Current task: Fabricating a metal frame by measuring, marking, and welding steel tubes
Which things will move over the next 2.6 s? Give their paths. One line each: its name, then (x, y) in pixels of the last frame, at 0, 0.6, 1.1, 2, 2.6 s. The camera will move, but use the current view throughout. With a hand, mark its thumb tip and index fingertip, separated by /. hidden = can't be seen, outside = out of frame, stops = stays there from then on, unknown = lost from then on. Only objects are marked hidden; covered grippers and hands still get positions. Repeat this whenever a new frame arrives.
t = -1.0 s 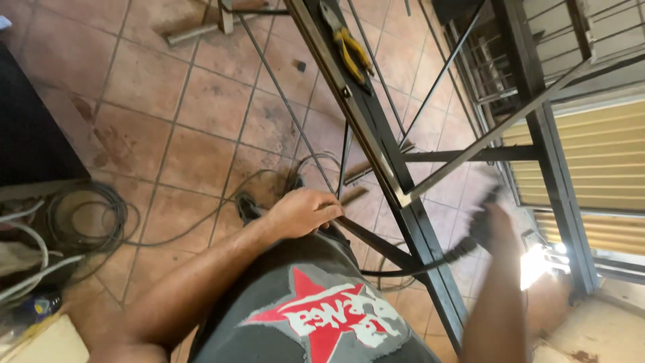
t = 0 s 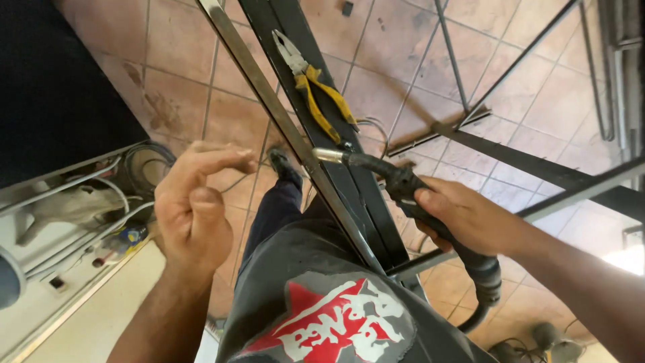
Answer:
black MIG welding torch: (411, 194) (402, 191) (469, 175) (245, 202) (186, 168)
yellow-handled pliers: (312, 86) (312, 86) (312, 86) (326, 76) (387, 131)
left hand: (202, 190)/(247, 157) (202, 160)/(261, 127) (312, 229)/(330, 212) (281, 249)/(287, 223) (193, 225)/(231, 178)
right hand: (417, 191)/(423, 215) (409, 195)/(417, 217) (477, 167)/(433, 186) (335, 111)/(345, 54) (375, 148)/(383, 124)

